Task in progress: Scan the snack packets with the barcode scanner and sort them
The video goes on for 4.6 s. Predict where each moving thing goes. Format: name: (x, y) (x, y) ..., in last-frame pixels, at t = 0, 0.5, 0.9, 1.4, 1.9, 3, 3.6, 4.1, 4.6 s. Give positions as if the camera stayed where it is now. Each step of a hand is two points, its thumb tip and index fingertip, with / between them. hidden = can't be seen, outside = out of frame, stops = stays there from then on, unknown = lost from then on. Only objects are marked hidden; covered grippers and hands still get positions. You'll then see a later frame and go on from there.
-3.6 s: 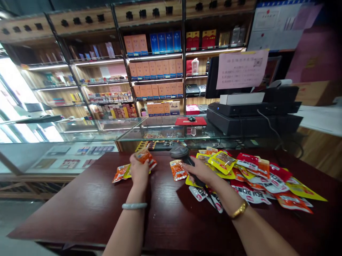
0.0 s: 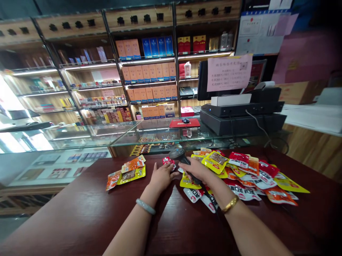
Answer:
gray barcode scanner: (180, 156) (179, 158) (178, 159) (177, 158) (197, 155) (185, 152) (194, 154) (195, 154) (178, 156)
red and white snack packet: (169, 164) (163, 181) (155, 167) (157, 166) (155, 172) (155, 172) (155, 172) (155, 172) hidden
yellow snack packet: (189, 180) (189, 180) (189, 180) (189, 180) (189, 180) (164, 160) (146, 168) (144, 170) (144, 170)
red and white snack packet: hidden hidden hidden hidden (187, 166) (187, 166) (187, 166) (189, 164) (166, 164)
left hand: (175, 172)/(174, 168) (164, 183)/(157, 174) (159, 170)/(152, 167) (161, 168)/(154, 166) (172, 167)/(168, 172) (158, 162)/(152, 166) (156, 161)/(152, 159) (183, 171)/(180, 170) (162, 164)/(154, 169)
right hand: (177, 164)/(182, 166) (177, 168)/(181, 169) (175, 169)/(181, 169) (174, 167)/(180, 168) (187, 156)/(193, 159) (181, 161)/(188, 162) (185, 157)/(192, 160) (185, 155)/(192, 158) (175, 165)/(181, 166)

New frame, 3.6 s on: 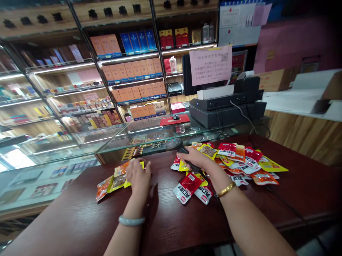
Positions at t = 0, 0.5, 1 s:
gray barcode scanner: (183, 151) (184, 150) (168, 155)
red and white snack packet: (176, 164) (179, 161) (153, 165)
left hand: (146, 162)/(142, 161) (176, 169)/(173, 168) (153, 165)/(145, 171)
right hand: (174, 155)/(182, 157) (174, 153)/(182, 155) (165, 164)/(172, 165)

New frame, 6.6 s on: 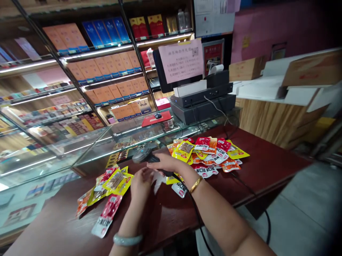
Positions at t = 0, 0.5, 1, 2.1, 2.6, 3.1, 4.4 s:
gray barcode scanner: (145, 156) (186, 152) (186, 169) (164, 193) (180, 184) (173, 187) (192, 180)
yellow snack packet: (183, 151) (175, 151) (154, 171) (62, 218) stops
yellow snack packet: hidden hidden (162, 164) (162, 164) (164, 164) (138, 190) (34, 237)
right hand: (144, 168)/(152, 166) (181, 164)/(185, 162) (183, 182)/(187, 181) (160, 211)/(167, 205) (176, 200)/(181, 197) (170, 204)/(174, 200) (187, 195)/(192, 195)

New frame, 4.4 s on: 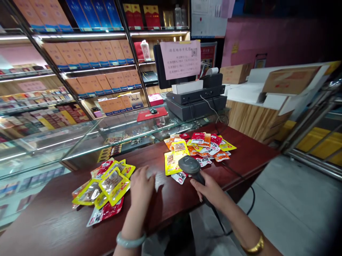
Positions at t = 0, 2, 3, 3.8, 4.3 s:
gray barcode scanner: (191, 168) (193, 162) (192, 165) (170, 172) (110, 190)
yellow snack packet: (173, 163) (173, 163) (178, 165) (158, 166) (89, 192)
right hand: (188, 180)/(191, 181) (190, 175)/(194, 178) (188, 176)/(190, 176) (167, 187)/(171, 185) (105, 211)/(109, 203)

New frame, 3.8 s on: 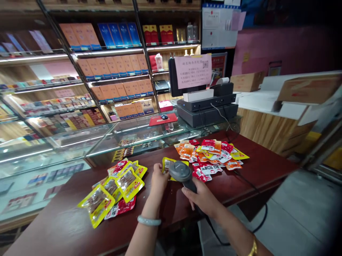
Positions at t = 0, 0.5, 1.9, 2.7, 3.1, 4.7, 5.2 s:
gray barcode scanner: (182, 174) (128, 185) (175, 181) (178, 171) (204, 163) (187, 160) (198, 151)
yellow snack packet: (170, 168) (111, 185) (114, 184) stops
red and white snack packet: (200, 174) (200, 174) (160, 176) (125, 205) stops
orange snack packet: (185, 151) (185, 151) (185, 151) (185, 151) (189, 149) (154, 192) (154, 192)
left hand: (168, 173)/(162, 168) (114, 190)/(102, 190) (161, 182)/(155, 178) (163, 167)/(161, 159) (190, 155)/(181, 152) (177, 156)/(176, 152) (183, 149)/(179, 148)
right hand: (179, 188)/(183, 187) (124, 203)/(127, 197) (173, 195)/(176, 193) (174, 183)/(178, 182) (202, 171)/(204, 174) (183, 168)/(186, 169) (194, 156)/(196, 159)

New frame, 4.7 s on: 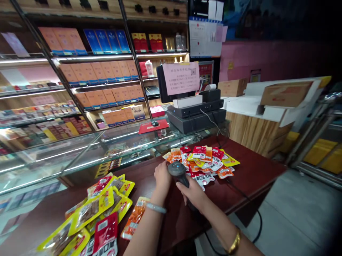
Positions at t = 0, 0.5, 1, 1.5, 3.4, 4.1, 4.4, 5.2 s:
gray barcode scanner: (178, 172) (189, 161) (178, 168) (162, 180) (186, 180) (215, 165) (208, 164) (165, 185)
orange snack packet: (174, 156) (178, 151) (166, 166) hidden (135, 193) (135, 193) (135, 193) hidden
red and white snack packet: hidden hidden hidden hidden hidden (199, 151) (186, 156) (133, 193)
left hand: (168, 167)/(167, 162) (174, 158)/(171, 157) (168, 174)/(163, 174) (144, 177)/(136, 169) (177, 185)/(175, 179) (197, 156)/(191, 150) (186, 159)/(182, 158) (138, 185)/(128, 180)
right hand: (174, 182)/(178, 182) (186, 167)/(188, 170) (175, 178)/(176, 177) (160, 193)/(164, 192) (182, 192)/(185, 190) (211, 173)/(212, 175) (204, 173)/(205, 173) (164, 201)/(168, 199)

